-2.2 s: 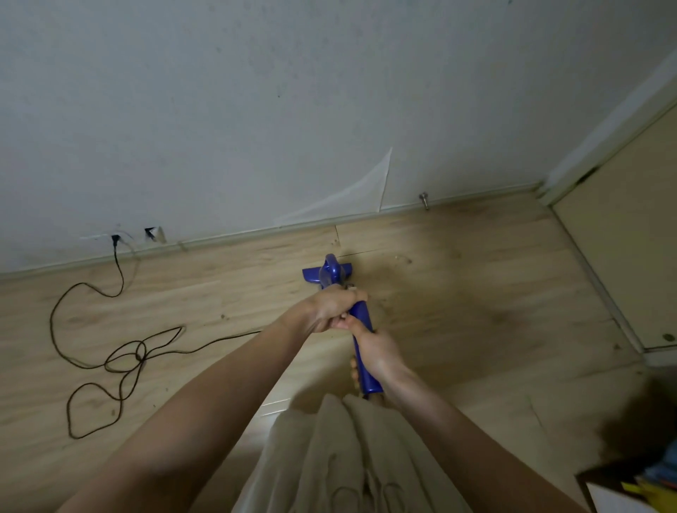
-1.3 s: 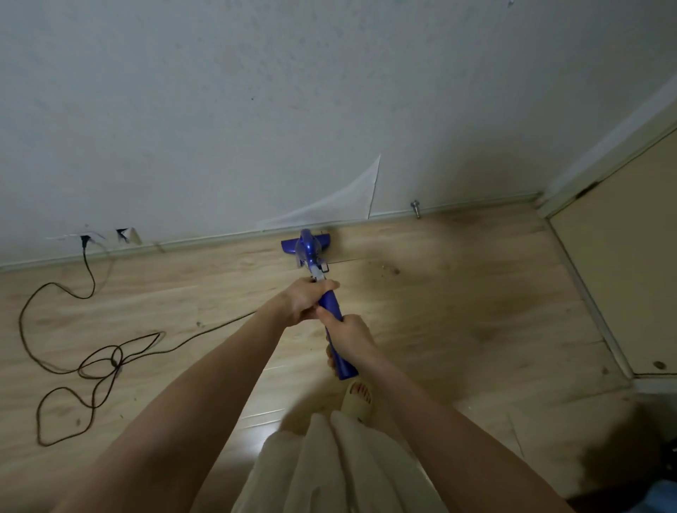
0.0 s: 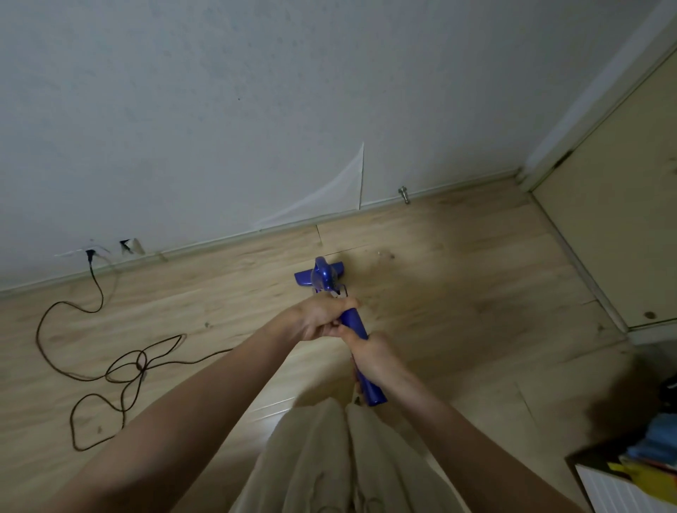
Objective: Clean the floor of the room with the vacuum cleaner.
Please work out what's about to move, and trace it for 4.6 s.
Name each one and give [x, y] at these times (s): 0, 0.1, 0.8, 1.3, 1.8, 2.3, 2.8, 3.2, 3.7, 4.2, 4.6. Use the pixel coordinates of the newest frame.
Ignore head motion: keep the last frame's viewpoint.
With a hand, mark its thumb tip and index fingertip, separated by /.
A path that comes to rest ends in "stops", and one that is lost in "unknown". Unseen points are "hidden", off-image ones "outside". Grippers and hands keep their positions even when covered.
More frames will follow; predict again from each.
blue corded stick vacuum cleaner: [329, 288] [328, 290] [347, 229] [367, 235] [380, 288] [372, 274] [393, 223] [402, 204] [426, 214] [430, 259] [417, 252]
left hand: [360, 305]/[355, 313] [357, 307]/[351, 315] [373, 248]/[365, 254] [402, 254]/[395, 259] [420, 302]/[415, 308] [397, 288]/[391, 294] [410, 236]/[405, 245] [415, 214]/[411, 225] [451, 225]/[447, 235] [451, 277]/[441, 287] [434, 265]/[427, 273]
right hand: [339, 326]/[350, 353] [334, 327]/[344, 355] [363, 267]/[373, 285] [401, 275]/[413, 295] [415, 325]/[422, 354] [383, 308]/[385, 337] [404, 254]/[411, 276] [412, 233]/[418, 253] [458, 240]/[473, 257] [451, 295]/[460, 317] [429, 282]/[429, 307]

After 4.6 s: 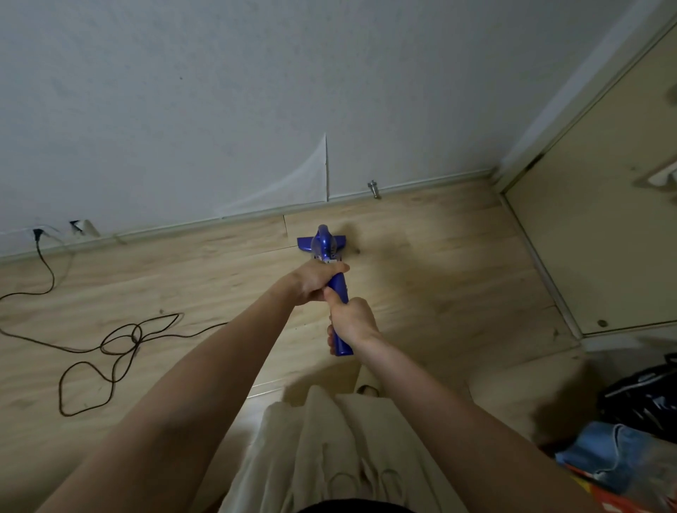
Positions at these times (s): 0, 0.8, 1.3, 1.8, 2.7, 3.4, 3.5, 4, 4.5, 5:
blue corded stick vacuum cleaner: [327, 255] [365, 188] [383, 178] [405, 221] [390, 233] [418, 178] [422, 177] [416, 169] [443, 206] [473, 232]
left hand: [348, 268]/[343, 276] [380, 197]/[378, 209] [405, 189]/[400, 198] [437, 240]/[426, 247] [407, 244]/[402, 252] [436, 192]/[431, 199] [439, 194]/[435, 200] [424, 181]/[414, 192] [477, 216]/[472, 222] [509, 247]/[505, 253]
right hand: [328, 287]/[330, 313] [375, 213]/[383, 233] [407, 199]/[415, 218] [441, 249]/[450, 273] [403, 261]/[407, 283] [439, 202]/[447, 219] [443, 203]/[453, 219] [419, 190]/[424, 211] [490, 227]/[499, 248] [515, 261]/[518, 288]

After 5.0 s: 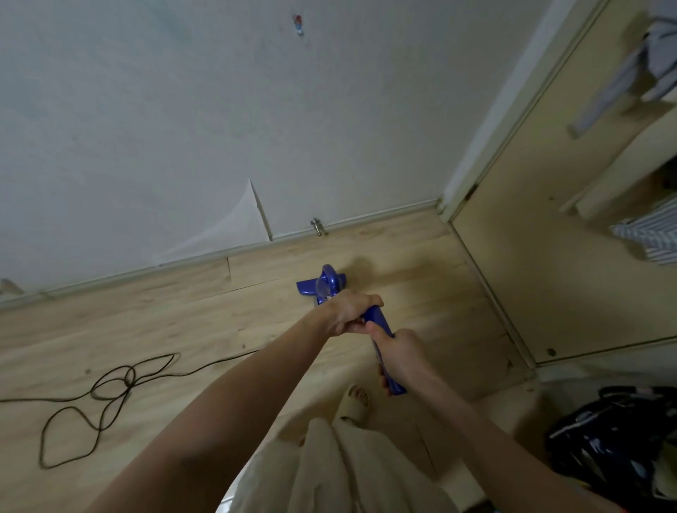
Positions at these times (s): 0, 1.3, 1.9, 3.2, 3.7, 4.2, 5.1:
blue corded stick vacuum cleaner: [333, 291] [373, 222] [390, 244] [416, 225] [434, 209] [435, 214] [438, 231]
left hand: [379, 303]/[373, 309] [389, 234]/[381, 241] [431, 252]/[424, 257] [440, 244]/[436, 248] [450, 225]/[446, 230] [454, 232]/[444, 238] [464, 245]/[460, 250]
right hand: [369, 323]/[375, 352] [385, 248]/[392, 265] [432, 263]/[444, 285] [440, 258]/[452, 273] [450, 238]/[461, 254] [450, 247]/[455, 264] [472, 257]/[479, 274]

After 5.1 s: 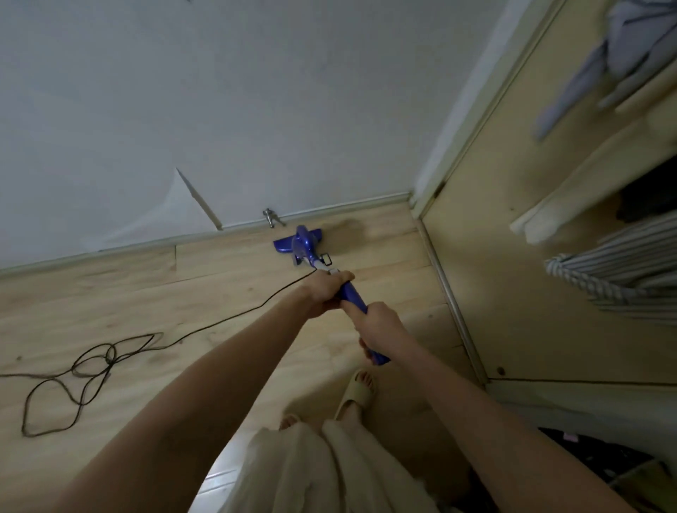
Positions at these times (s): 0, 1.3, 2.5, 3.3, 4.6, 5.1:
blue corded stick vacuum cleaner: [317, 263] [348, 257] [406, 253] [380, 302] [454, 203] [452, 182]
left hand: [354, 278]/[350, 284] [382, 278]/[374, 283] [443, 270]/[437, 274] [418, 329]/[404, 331] [510, 211]/[498, 224] [497, 197]/[487, 207]
right hand: [344, 302]/[354, 321] [368, 303]/[373, 323] [445, 314]/[452, 307] [388, 377]/[394, 378] [519, 242]/[524, 241] [506, 225]/[511, 227]

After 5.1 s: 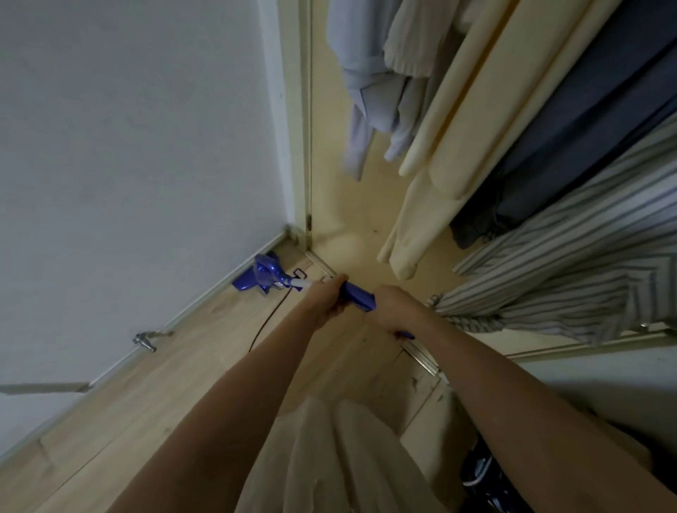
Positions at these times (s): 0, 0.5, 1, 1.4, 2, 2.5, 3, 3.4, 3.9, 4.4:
blue corded stick vacuum cleaner: [294, 282] [300, 269] [308, 264] [304, 251] [316, 247] [309, 239] [306, 248] [287, 265] [288, 274] [275, 291]
left hand: [347, 273]/[343, 285] [353, 257]/[351, 267] [362, 253]/[360, 264] [363, 239]/[358, 250] [370, 232]/[365, 241] [361, 226]/[355, 236] [357, 240]/[351, 247] [339, 252]/[334, 263] [342, 262]/[337, 275] [336, 287]/[332, 298]
right hand: [366, 314]/[373, 304] [375, 289]/[380, 275] [383, 286]/[390, 271] [379, 272]/[387, 257] [391, 258]/[397, 243] [379, 252]/[382, 240] [376, 266]/[381, 252] [357, 282]/[362, 267] [357, 297]/[364, 285] [343, 329]/[353, 315]

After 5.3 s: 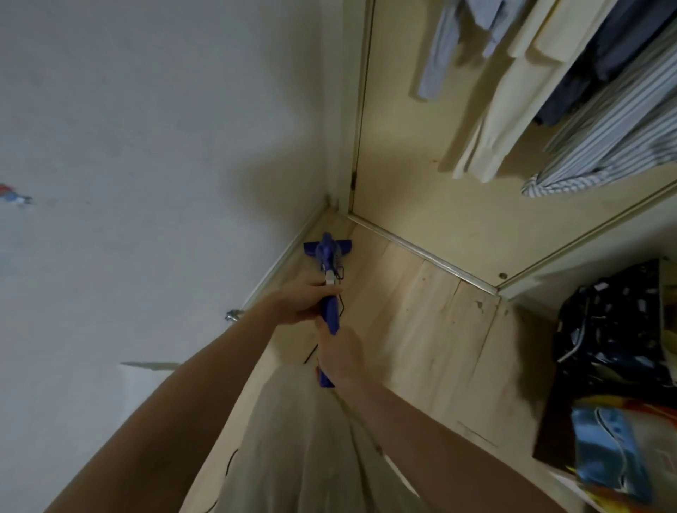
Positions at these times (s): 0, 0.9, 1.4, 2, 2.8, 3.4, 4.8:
blue corded stick vacuum cleaner: [330, 274] [270, 210] [267, 195] [295, 224] [424, 413] [456, 326] [528, 400]
left hand: [343, 290]/[342, 295] [278, 230]/[278, 240] [278, 210]/[274, 220] [322, 254]/[316, 257] [459, 460]/[452, 457] [476, 363]/[467, 362] [543, 435]/[524, 434]
right hand: [317, 318]/[321, 338] [245, 243]/[239, 260] [244, 218]/[239, 230] [292, 258]/[292, 285] [435, 483]/outside [457, 368]/[443, 396] [519, 445]/[491, 465]

